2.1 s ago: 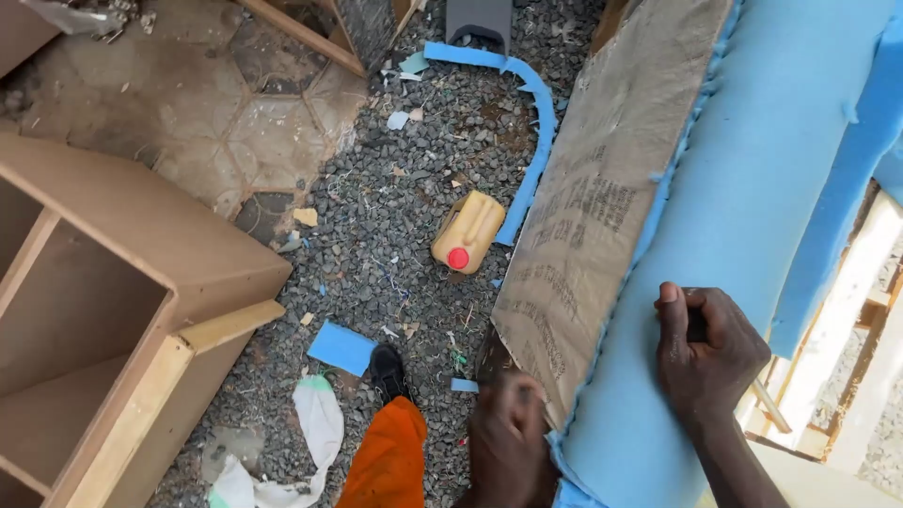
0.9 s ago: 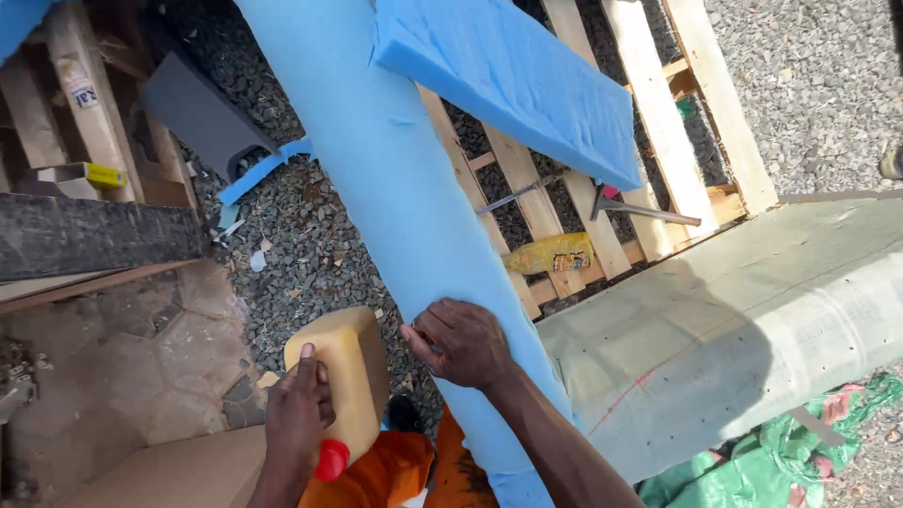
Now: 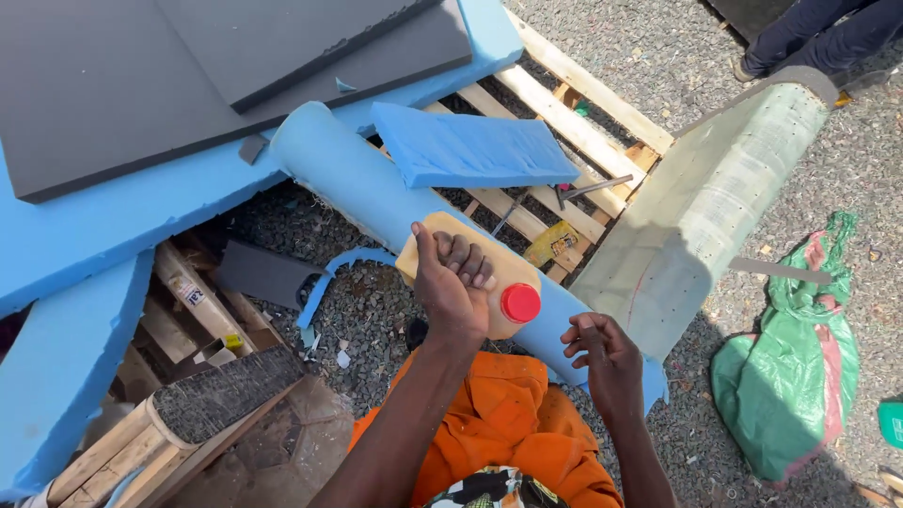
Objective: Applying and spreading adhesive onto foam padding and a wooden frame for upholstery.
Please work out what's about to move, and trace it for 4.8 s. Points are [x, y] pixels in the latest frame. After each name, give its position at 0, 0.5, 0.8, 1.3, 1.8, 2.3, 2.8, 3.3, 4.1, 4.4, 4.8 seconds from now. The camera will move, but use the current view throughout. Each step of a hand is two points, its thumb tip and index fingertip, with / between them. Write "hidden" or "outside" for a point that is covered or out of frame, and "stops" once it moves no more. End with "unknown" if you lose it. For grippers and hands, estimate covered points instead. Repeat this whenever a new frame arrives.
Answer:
yellow plastic jerrycan: [473, 275] [492, 271] [501, 278] [449, 249] [421, 225] [442, 237] [462, 248] [482, 247] [491, 231] [493, 230] [502, 218]
red screw cap: [521, 302] [530, 281] [532, 288] [530, 314] [537, 315] [528, 300] [524, 296] [531, 284] [538, 263] [538, 259] [559, 233]
left hand: [414, 227]/[445, 250] [474, 239]/[461, 242] [480, 225]/[477, 244] [473, 244]/[468, 264] [473, 243]/[471, 259] [469, 231]/[468, 249] [470, 229]/[472, 248] [479, 221]/[479, 237] [483, 198]/[483, 217] [487, 191]/[483, 212] [508, 168]/[502, 191]
right hand: [586, 317]/[569, 322] [515, 290]/[521, 263] [519, 297]/[532, 265] [515, 288]/[511, 339] [507, 310]/[532, 334] [514, 314]/[527, 275] [510, 313]/[525, 276] [513, 283]/[526, 270] [526, 272]/[540, 254] [531, 269]/[534, 269] [544, 368]/[547, 367]

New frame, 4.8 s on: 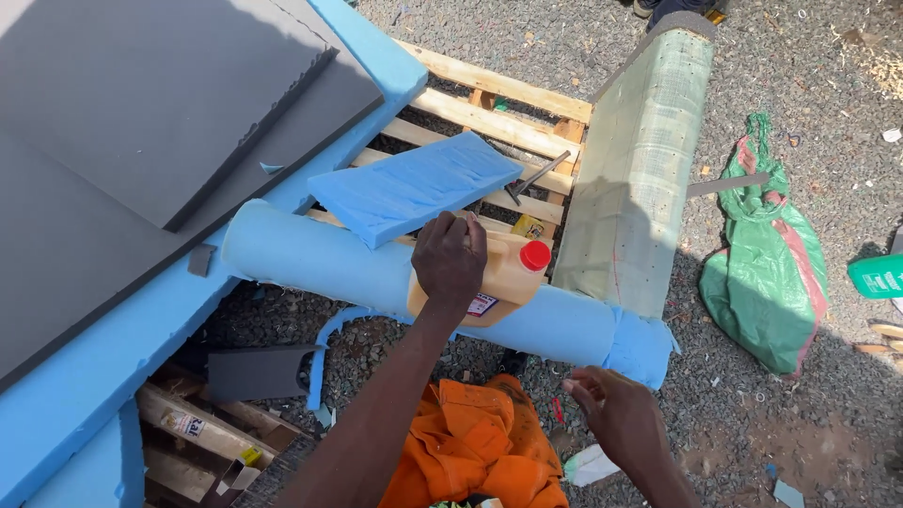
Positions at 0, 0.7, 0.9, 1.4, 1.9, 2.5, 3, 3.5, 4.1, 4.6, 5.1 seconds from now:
yellow plastic jerrycan: [483, 275] [460, 307] [457, 304] [466, 302] [474, 307] [488, 310] [481, 314] [469, 317] [462, 305] [402, 476] outside
red screw cap: [535, 255] [543, 329] [541, 317] [537, 313] [588, 292] [559, 327] [555, 295] [553, 273] [535, 283] [477, 312] outside
small white inner seal: hidden hidden hidden hidden [527, 316] [533, 316] [539, 313] [530, 305] [529, 289] [411, 434] outside
left hand: [466, 215]/[468, 236] [478, 288]/[475, 299] [476, 281]/[474, 293] [470, 276]/[473, 287] [464, 277]/[467, 288] [462, 275]/[466, 289] [488, 272]/[479, 282] [500, 265]/[490, 288] [493, 257]/[499, 270] [399, 473]/[432, 494] outside
right hand: [568, 384]/[570, 379] [522, 336]/[551, 344] [543, 344]/[566, 332] [517, 324]/[543, 302] [582, 307]/[596, 276] [523, 331]/[533, 303] [537, 327]/[536, 292] [533, 312]/[546, 281] [522, 322]/[538, 290] [474, 325]/[466, 310] outside

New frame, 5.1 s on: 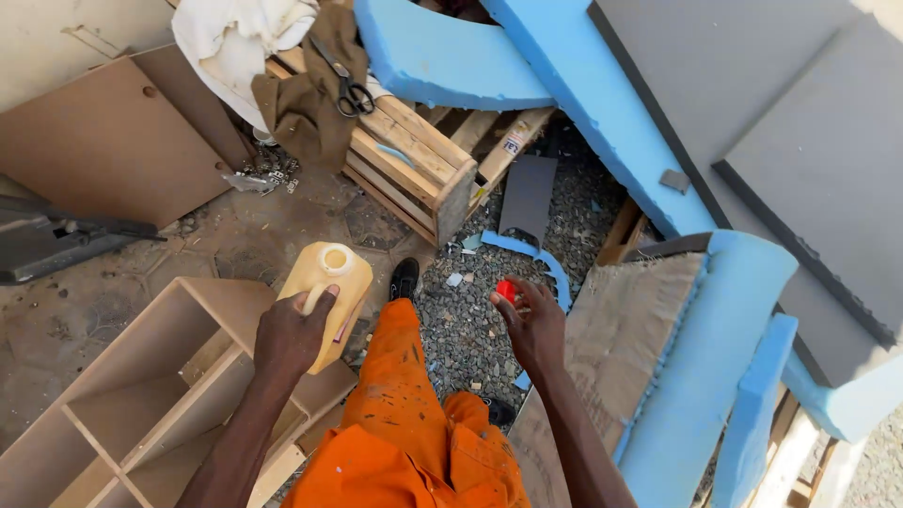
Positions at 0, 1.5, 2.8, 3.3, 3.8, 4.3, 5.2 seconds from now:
yellow plastic jerrycan: [322, 301] [308, 233] outside outside outside outside outside
red screw cap: [505, 292] [403, 147] stops
black-handled scissors: [343, 82] [420, 173] outside outside outside outside outside
small white inner seal: [334, 258] [354, 228] outside outside outside hidden hidden
left hand: [328, 289]/[324, 315] [330, 250]/[317, 268] outside outside outside outside outside
right hand: [493, 293]/[509, 278] [407, 155]/[405, 183] outside outside outside outside outside

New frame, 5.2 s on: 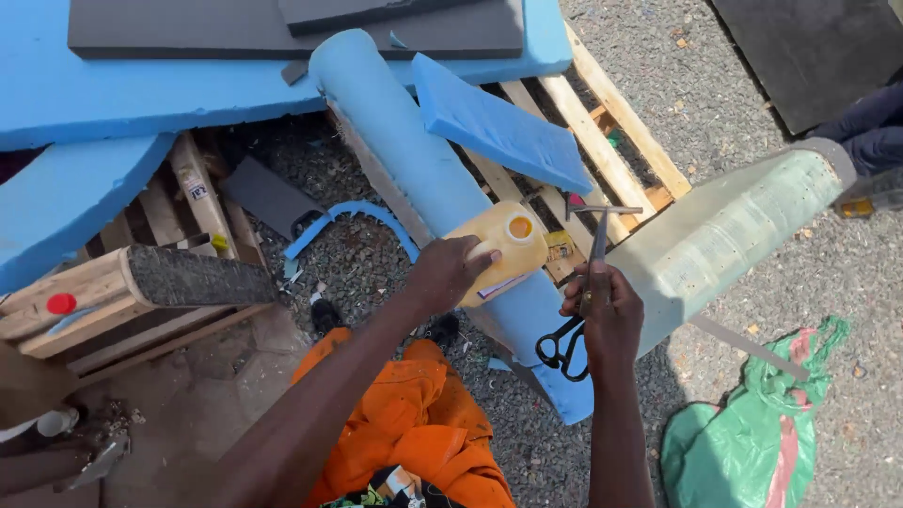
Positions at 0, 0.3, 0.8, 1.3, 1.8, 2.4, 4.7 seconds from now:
yellow plastic jerrycan: [494, 253] [364, 285] [105, 407] [67, 484] [70, 426] [87, 427] hidden
red screw cap: [61, 303] [61, 303] [61, 303] [61, 303] [60, 298] [28, 316] [28, 316]
black-handled scissors: [583, 303] [491, 231] [28, 321] outside stops
left hand: [493, 251]/[479, 262] [372, 271]/[360, 310] [124, 389]/[137, 427] [71, 470]/[108, 486] [85, 413]/[102, 445] [103, 417]/[113, 448] unknown
right hand: [602, 264]/[576, 267] [477, 215]/[459, 218] outside outside [61, 307]/[46, 293] [57, 317]/[24, 292] [550, 244]/[566, 239]

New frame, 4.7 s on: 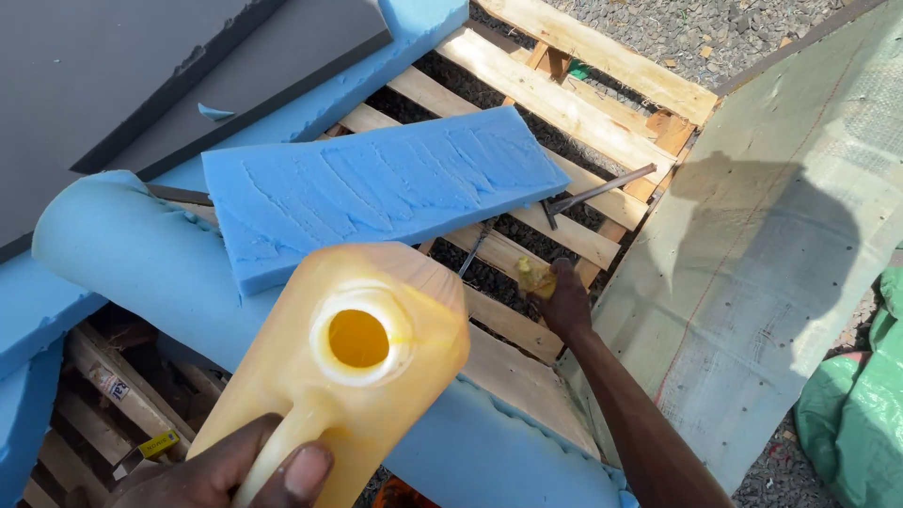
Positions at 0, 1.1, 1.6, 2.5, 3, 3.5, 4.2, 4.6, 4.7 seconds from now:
yellow plastic jerrycan: hidden [524, 293] [501, 313] stops
glue-crusted yellow bottle: [536, 277] outside outside outside outside outside outside outside outside
right hand: [531, 292]/[551, 273] outside outside outside outside outside outside outside outside

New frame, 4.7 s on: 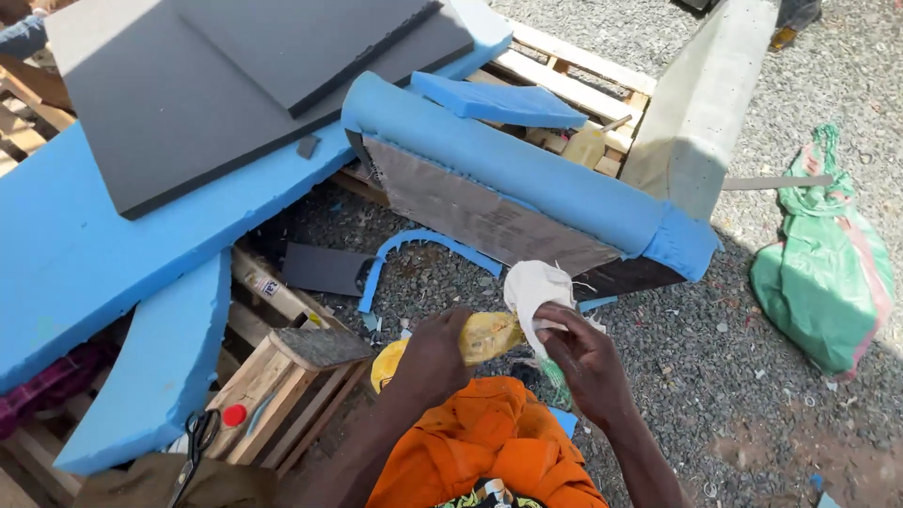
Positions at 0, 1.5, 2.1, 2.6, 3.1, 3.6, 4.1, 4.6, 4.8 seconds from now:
glue-crusted yellow bottle: [449, 349] [404, 343] [412, 344] [387, 345] [447, 306] [492, 303] [459, 315] [422, 336] [428, 335]
white and green sack strip: [540, 310] [490, 336] [508, 317] [580, 275] [519, 253] [497, 216] [532, 291] [484, 280] [481, 282]
left hand: [477, 366]/[471, 320] [473, 369]/[474, 333] [474, 369]/[464, 331] [428, 346]/[407, 326] [485, 315]/[477, 269] [520, 300]/[518, 272] [490, 308]/[474, 286] [500, 335]/[465, 305] [501, 338]/[468, 312]
right hand: [542, 333]/[530, 318] [509, 312]/[514, 360] [540, 277]/[535, 321] [658, 222]/[664, 268] [569, 215]/[546, 215] [576, 225]/[568, 218] [574, 268]/[568, 282] [518, 283]/[492, 272] [501, 281]/[494, 277]

